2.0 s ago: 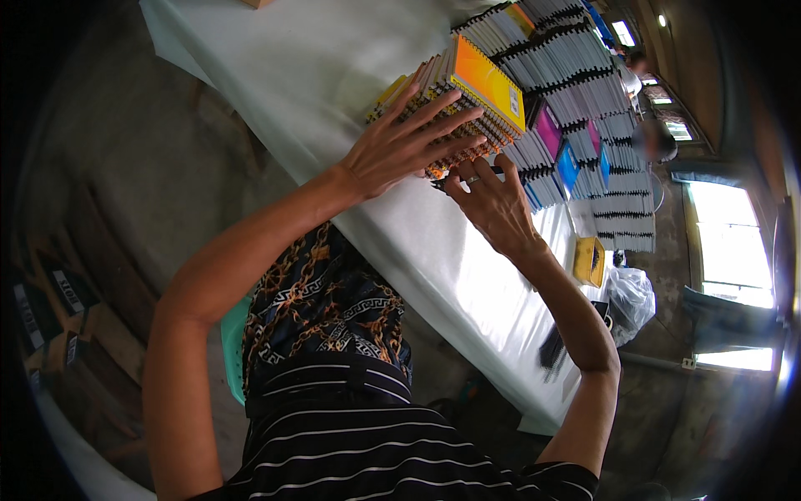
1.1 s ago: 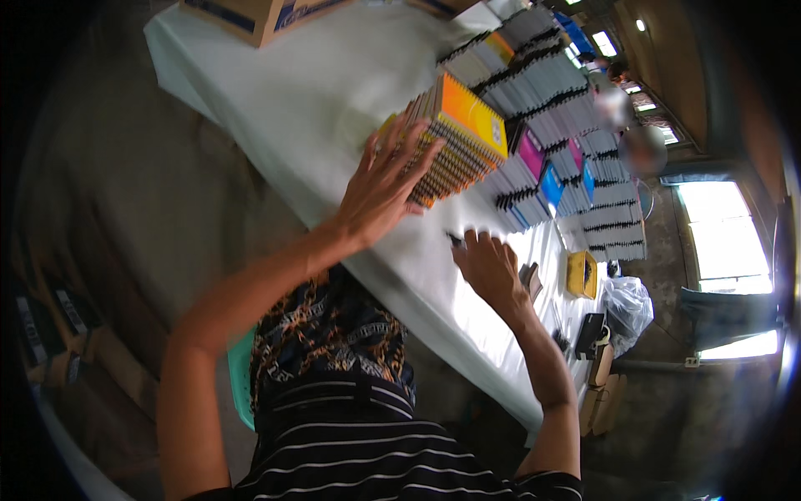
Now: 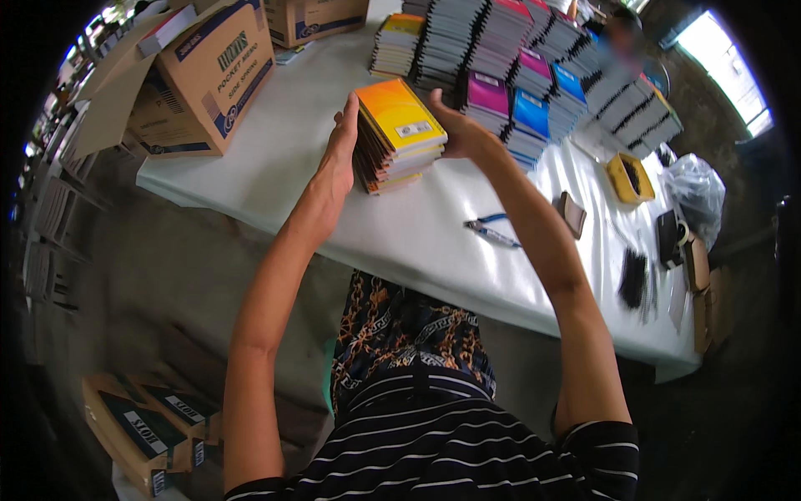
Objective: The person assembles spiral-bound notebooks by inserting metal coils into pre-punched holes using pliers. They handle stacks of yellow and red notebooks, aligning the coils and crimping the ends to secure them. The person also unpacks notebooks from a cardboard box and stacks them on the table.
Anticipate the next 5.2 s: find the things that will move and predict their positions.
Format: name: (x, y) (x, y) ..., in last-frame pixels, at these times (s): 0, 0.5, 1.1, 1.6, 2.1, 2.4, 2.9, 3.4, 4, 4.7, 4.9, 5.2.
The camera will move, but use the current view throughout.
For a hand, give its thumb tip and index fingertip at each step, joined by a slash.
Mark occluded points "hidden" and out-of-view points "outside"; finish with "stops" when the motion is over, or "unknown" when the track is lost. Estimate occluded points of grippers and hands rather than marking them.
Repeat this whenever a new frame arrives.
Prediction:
stack of yellow spiral notebooks: (396, 133) (368, 133) (365, 132) (373, 149) (419, 196) (417, 208) (398, 183) (334, 143) (315, 148) (318, 155) (323, 116) (351, 6)
left hand: (351, 95)/(347, 117) (329, 112)/(373, 115) (333, 161)/(316, 139) (342, 89)/(361, 96) (409, 136)/(406, 158) (368, 161)/(376, 184) (393, 105)/(397, 124) (326, 97)/(338, 123) (301, 96)/(312, 124) (291, 115)/(305, 137) (290, 79)/(302, 102) outside
right hand: (432, 87)/(396, 115) (421, 100)/(382, 129) (453, 136)/(416, 162) (354, 221)/(338, 211) (393, 211)/(376, 200) (432, 213)/(409, 218) (437, 170)/(411, 187) (401, 145)/(374, 177) (361, 156)/(358, 171) (349, 141)/(369, 154) (352, 104)/(372, 114) outside/(395, 13)

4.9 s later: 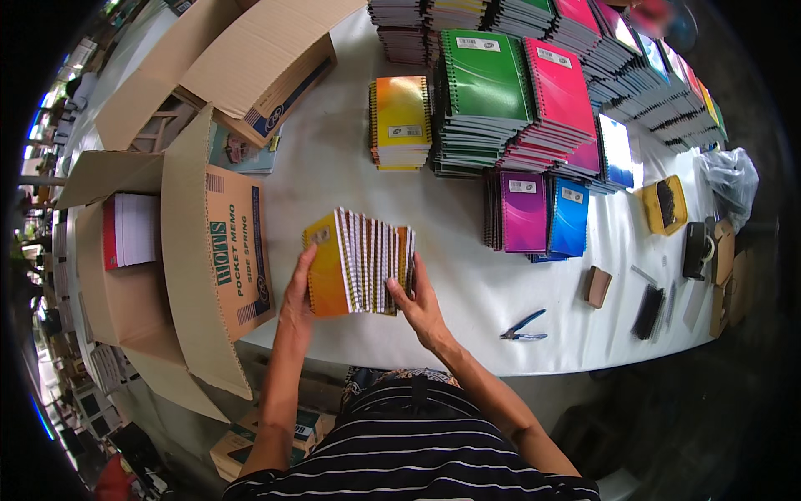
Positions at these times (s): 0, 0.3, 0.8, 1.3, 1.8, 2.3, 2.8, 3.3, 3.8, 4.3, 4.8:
stack of yellow spiral notebooks: (359, 263) (330, 133) (352, 85) (366, 82) (402, 78) (393, 79) stops
left hand: (308, 245)/(328, 241) (289, 143)/(301, 116) (304, 58)/(325, 57) (347, 52)/(354, 52) (360, 23)/(389, 37) (330, 64)/(352, 65) (332, 64)/(340, 54) (415, 15)/(418, 15) (438, 436)/(477, 428) (112, 295)/(92, 272) (161, 245)/(160, 240)
right hand: (390, 278)/(408, 247) (403, 122)/(399, 115) (409, 57)/(395, 85) (418, 132)/(429, 85) (551, 72)/(572, 60) (508, 105)/(522, 59) (459, 162)/(466, 140) (402, 167)/(406, 160) (412, 215)/(384, 209) (125, 199)/(134, 196) (195, 169)/(196, 172)

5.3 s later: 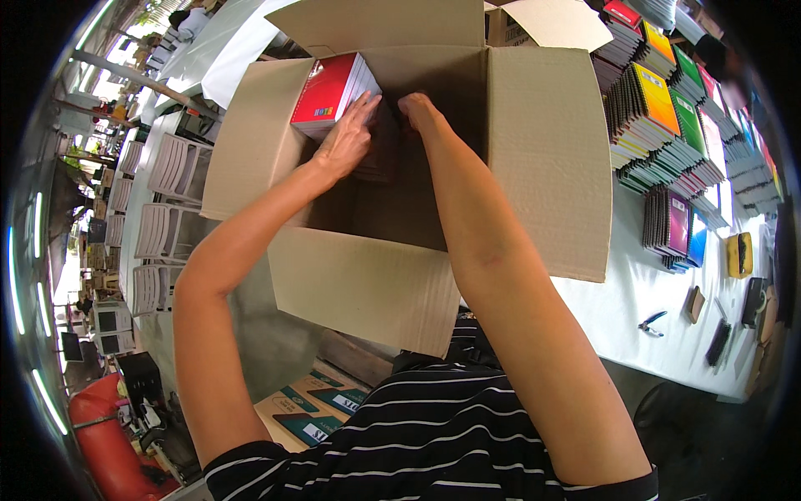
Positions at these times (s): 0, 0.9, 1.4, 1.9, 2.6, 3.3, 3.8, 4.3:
open HOTS cardboard box: (400, 169) (400, 169) (400, 169) (400, 169) (400, 169) (384, 166) (383, 165) (360, 194)
stack of red unbound notebooks: (334, 95) (327, 102) (319, 112) (330, 107) (323, 110) (326, 114) (319, 99) (469, 125)
left hand: (349, 149)/(346, 139) (351, 147)/(352, 141) (351, 150)/(348, 147) (312, 120)/(300, 84) (292, 113)/(288, 89) (266, 114)/(245, 99) (243, 116)/(245, 99) (294, 118)/(309, 104)
right hand: (396, 118)/(396, 123) (383, 121)/(382, 129) (363, 111)/(362, 118) (364, 68)/(360, 102) (325, 83)/(354, 107) (332, 96)/(336, 106) (326, 77)/(330, 92) (538, 70)/(472, 79)

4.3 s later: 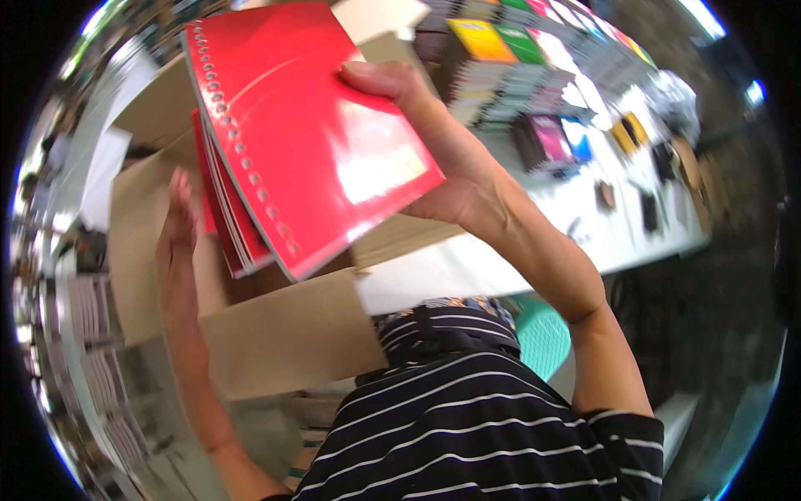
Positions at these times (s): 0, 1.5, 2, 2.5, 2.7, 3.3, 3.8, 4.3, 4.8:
open HOTS cardboard box: (257, 244) (276, 197) (279, 213) (285, 217) stops
stack of red unbound notebooks: (307, 138) (584, 209) stops
stack of red unbound notebooks: (234, 213) (234, 213) (234, 213) (243, 194) (241, 193) (236, 196) (244, 188) (255, 185) (247, 195)
left hand: (171, 194)/(182, 175) (239, 271)/(195, 247) (209, 270)/(167, 255) (211, 276)/(181, 256) (215, 276)/(186, 253) (213, 277)/(191, 250) stops
right hand: (353, 58)/(302, 94) (610, 232)/(608, 233) (222, 142)/(242, 141) (232, 166)/(252, 170) (223, 169)/(233, 182) (217, 175)/(221, 177) (231, 195)/(240, 177) (239, 179)/(257, 173) (227, 191)/(239, 189)

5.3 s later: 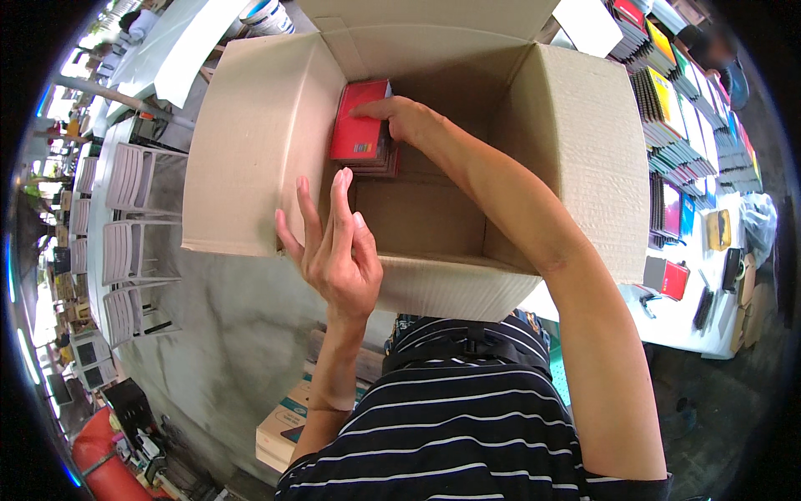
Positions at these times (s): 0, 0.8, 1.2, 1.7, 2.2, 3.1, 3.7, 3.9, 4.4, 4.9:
open HOTS cardboard box: (425, 169) (424, 166) (435, 149) (463, 148) (441, 131) (448, 160) (410, 158) (414, 159) (421, 158) (452, 151)
stack of red unbound notebooks: (362, 125) (362, 126) (376, 109) (721, 243) (620, 268) (662, 266) stops
stack of red unbound notebooks: (377, 169) (377, 169) (377, 169) (377, 169) (377, 169) (377, 169) (376, 141) (379, 139) (373, 127) (715, 263)
left hand: (352, 215)/(339, 173) (349, 219)/(335, 177) (343, 215)/(328, 174) (326, 215)/(309, 175) (301, 211)/(277, 174) (319, 220)/(288, 185) (350, 234)/(308, 196) (357, 240)/(324, 197) (357, 241)/(332, 198) (332, 231)/(303, 188)
right hand: (340, 108)/(348, 106) (348, 115)/(355, 115) (358, 83)/(365, 86) (755, 281)/(741, 242) (635, 267)/(623, 264) (709, 278)/(686, 275) (370, 136)/(378, 150) (376, 128)/(373, 151) (362, 129)/(366, 133) (723, 276)/(715, 255)

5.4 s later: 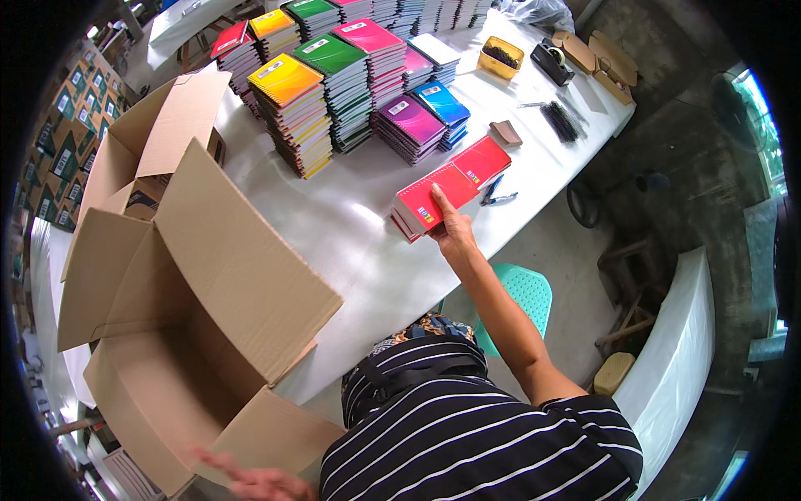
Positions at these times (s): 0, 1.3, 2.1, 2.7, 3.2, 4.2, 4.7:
stack of red unbound notebooks: (434, 200) (434, 197) (443, 199) (461, 199) (449, 191) (446, 208) (478, 194)
left hand: (253, 472)/(216, 472) (390, 220)/(377, 221) (402, 217)/(382, 213) (391, 217)/(375, 220) (393, 211)/(376, 211) (406, 212)/(380, 213) (411, 220)/(388, 186)
right hand: (434, 185)/(433, 195) (449, 184)/(464, 183) (457, 191)/(463, 182) (479, 186)/(475, 177) (464, 187)/(465, 177) (467, 206)/(456, 173) (499, 178)/(482, 173)

